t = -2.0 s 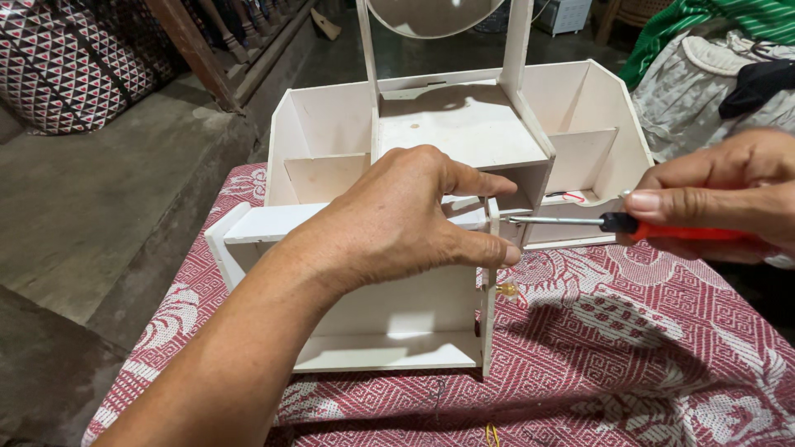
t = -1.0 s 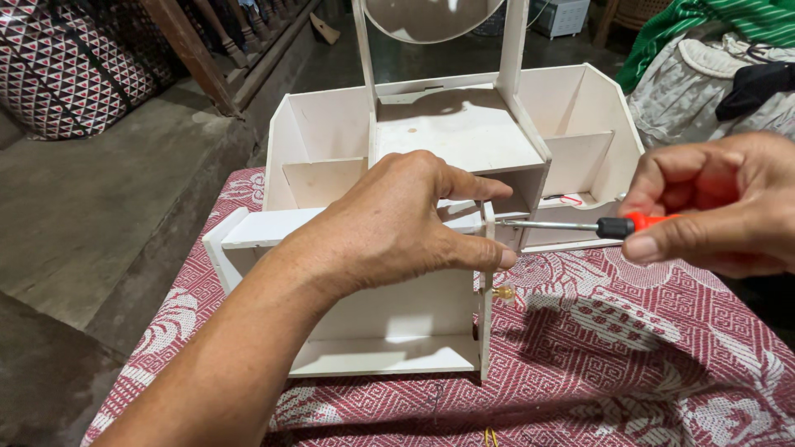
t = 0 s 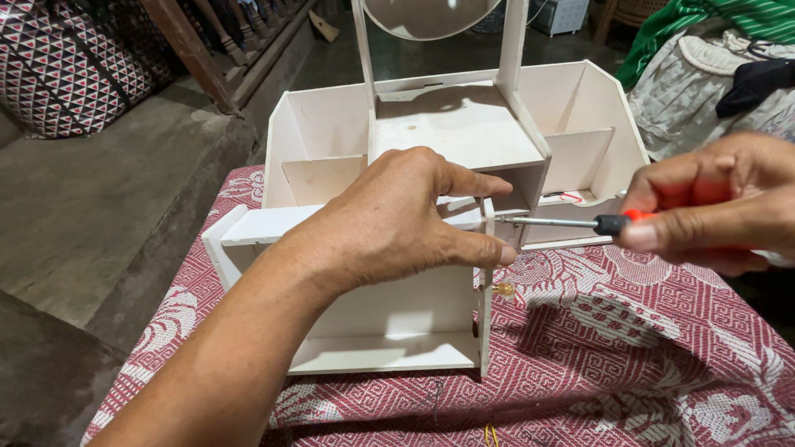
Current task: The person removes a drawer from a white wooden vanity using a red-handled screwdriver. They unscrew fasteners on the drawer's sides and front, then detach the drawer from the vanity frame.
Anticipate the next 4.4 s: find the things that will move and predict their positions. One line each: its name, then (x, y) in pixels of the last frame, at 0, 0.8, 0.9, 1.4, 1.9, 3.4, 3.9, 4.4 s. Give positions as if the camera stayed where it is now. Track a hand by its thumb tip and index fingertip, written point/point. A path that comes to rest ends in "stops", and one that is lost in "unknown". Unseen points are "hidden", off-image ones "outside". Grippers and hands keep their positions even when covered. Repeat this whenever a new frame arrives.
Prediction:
red-handled screwdriver: (621, 223) (640, 220) (632, 212) (625, 218) (627, 209) (617, 218) (638, 229) (630, 230)
left hand: (512, 265)/(502, 193) (511, 268)/(502, 190) (505, 267)/(500, 190) (500, 254)/(500, 190) (507, 256)/(498, 192) stops
right hand: (623, 237)/(652, 237) (643, 246)/(636, 205) (650, 232)/(651, 199) (643, 236)/(632, 210) (659, 208)/(649, 196) (634, 218)/(627, 205) (627, 208)/(645, 223) (624, 208)/(639, 227)

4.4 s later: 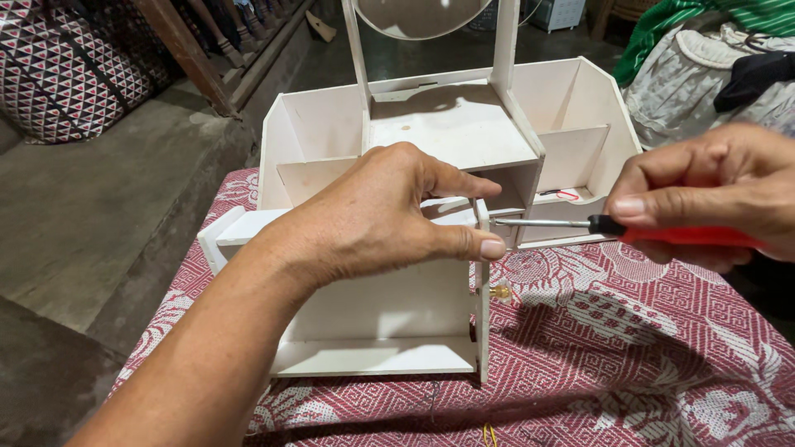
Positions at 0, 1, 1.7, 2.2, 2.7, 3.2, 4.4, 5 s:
red-handled screwdriver: (621, 228) (605, 222) (624, 229) (608, 230) (626, 232) (620, 232) (639, 153) (624, 152)
white drawer with gold knob: (364, 297) (363, 296) (365, 298) (364, 298) (366, 299) (366, 298) (461, 256) (451, 260)
left hand: (499, 260)/(491, 193) (498, 256)/(493, 191) (501, 260)/(495, 195) (497, 260)/(490, 193) (500, 262)/(495, 196) (499, 260)/(494, 194) (384, 85)/(418, 81) (363, 91)/(403, 89)
right hand: (615, 207)/(630, 225) (598, 211)/(592, 217) (610, 206)/(627, 225) (618, 220)/(616, 225) (614, 205)/(623, 227) (607, 214)/(621, 235) (611, 124)/(589, 169) (584, 110)/(574, 170)

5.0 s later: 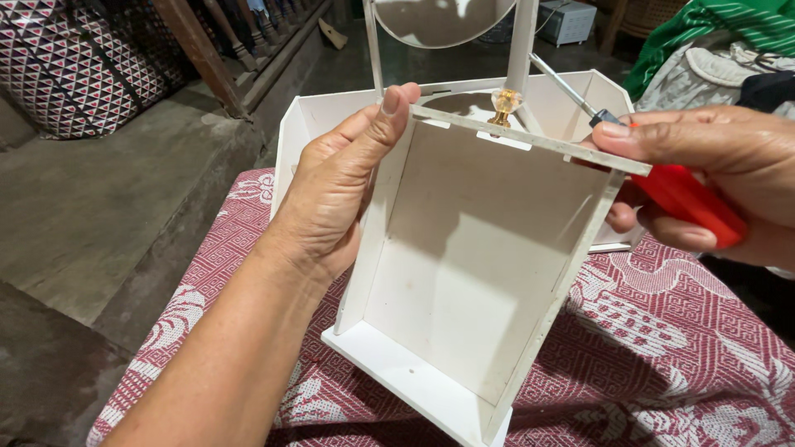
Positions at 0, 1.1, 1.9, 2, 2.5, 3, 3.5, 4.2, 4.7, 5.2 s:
red-handled screwdriver: (643, 168) (616, 132) (626, 144) (623, 160) (622, 187) (622, 197) (622, 203) (673, 202) (655, 228) (660, 217)
white drawer with gold knob: (467, 267) (466, 250) (483, 258) (483, 258) (489, 246) (453, 231) (442, 244) (434, 316) (405, 308) (399, 310)
left hand: (394, 97)/(428, 96) (385, 140)/(398, 111) (582, 186)/(550, 185) (589, 210)/(558, 177) (569, 248)/(542, 152) (592, 232)/(565, 144) (558, 215)/(557, 160) (503, 258)/(509, 184) (497, 300)/(501, 239) (506, 312)/(510, 251)
right hand: (605, 125)/(592, 183) (592, 149)/(579, 150) (604, 142)/(598, 171) (619, 132)/(605, 164) (622, 149)/(605, 212) (623, 152)/(599, 206) (617, 172)/(602, 218) (670, 213)/(640, 195) (666, 244)/(634, 217) (662, 233)/(634, 213)

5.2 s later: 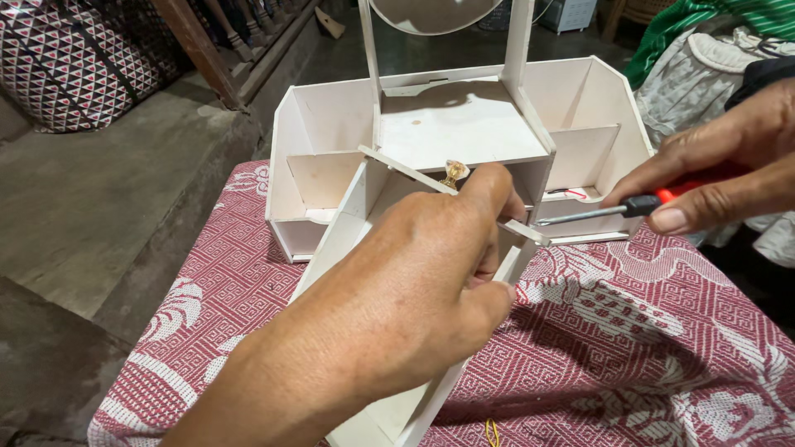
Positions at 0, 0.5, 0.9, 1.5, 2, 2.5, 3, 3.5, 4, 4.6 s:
red-handled screwdriver: (656, 200) (661, 206) (659, 208) (667, 218) (674, 232) (679, 229) (686, 205) (680, 196) (661, 189) (618, 181)
white drawer with gold knob: (391, 292) (385, 281) (388, 278) (390, 267) (423, 308) (433, 297) (423, 297) (409, 282) (394, 254) (402, 258)
left hand: (498, 292)/(502, 232) (519, 290)/(502, 211) (523, 274)/(510, 201) (498, 310)/(501, 241) (521, 301)/(522, 229) (525, 312)/(525, 255) (507, 252)/(522, 223) (519, 222)/(532, 201) (578, 256)/(522, 176) (580, 236)/(535, 183)
right hand: (658, 215)/(630, 196) (666, 225)/(633, 202) (659, 227)/(627, 203) (681, 239)/(634, 216) (689, 253)/(644, 227) (695, 251)/(672, 218) (696, 232)/(661, 197) (675, 221)/(660, 189) (656, 213)/(647, 185) (595, 203)/(597, 214)

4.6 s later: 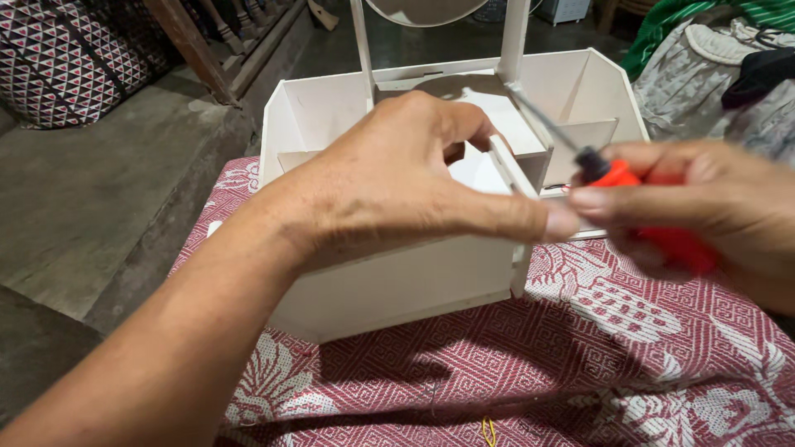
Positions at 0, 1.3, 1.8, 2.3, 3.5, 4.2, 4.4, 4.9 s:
red-handled screwdriver: (615, 178) (611, 212) (668, 210) (650, 204) (670, 203) (689, 211) (673, 214) (691, 218)
white drawer with gold knob: (391, 261) (401, 261) (385, 259) (378, 265) stops
left hand: (571, 238)/(528, 182) (588, 284)/(546, 178) (515, 257)/(480, 174) (523, 257)/(488, 171) (524, 270)/(499, 172) (533, 287)/(507, 185) (529, 286)/(508, 193) (532, 292)/(509, 199)
right hand: (592, 201)/(594, 212) (599, 227)/(596, 251) (689, 198)/(659, 196) (665, 192)/(641, 189) (689, 241)/(668, 190) (687, 251)/(675, 199) (683, 215)/(680, 209) (703, 248)/(674, 207)

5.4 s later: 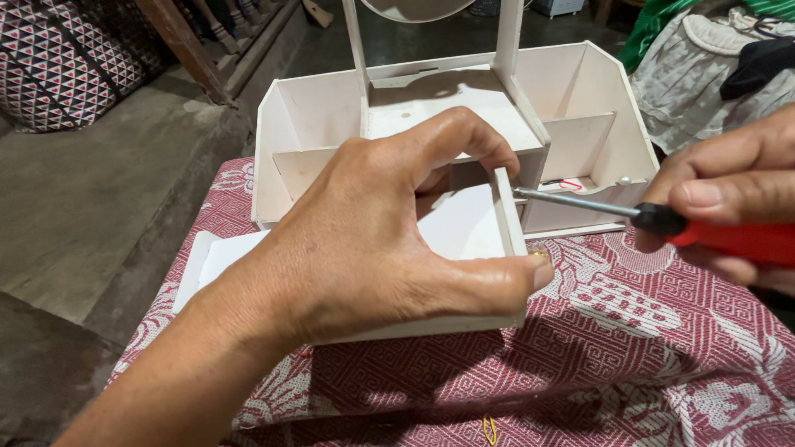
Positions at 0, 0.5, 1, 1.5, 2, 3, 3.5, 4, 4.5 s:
red-handled screwdriver: (681, 226) (580, 190) (562, 202) (565, 205) (637, 192) (665, 213) stops
white drawer with gold knob: (373, 267) (389, 270) (411, 284) (398, 284) (406, 272) (396, 270) stops
left hand: (516, 280)/(494, 184) (566, 301)/(531, 174) (504, 236)/(539, 172) (499, 227)/(553, 192) (504, 215)/(547, 191) (476, 207)/(520, 179) stops
right hand: (672, 200)/(670, 224) (572, 213)/(579, 231) (553, 227)/(525, 232) (541, 225)/(544, 243) (660, 188)/(627, 185) (667, 225)/(651, 193) (669, 229)/(648, 200) stops

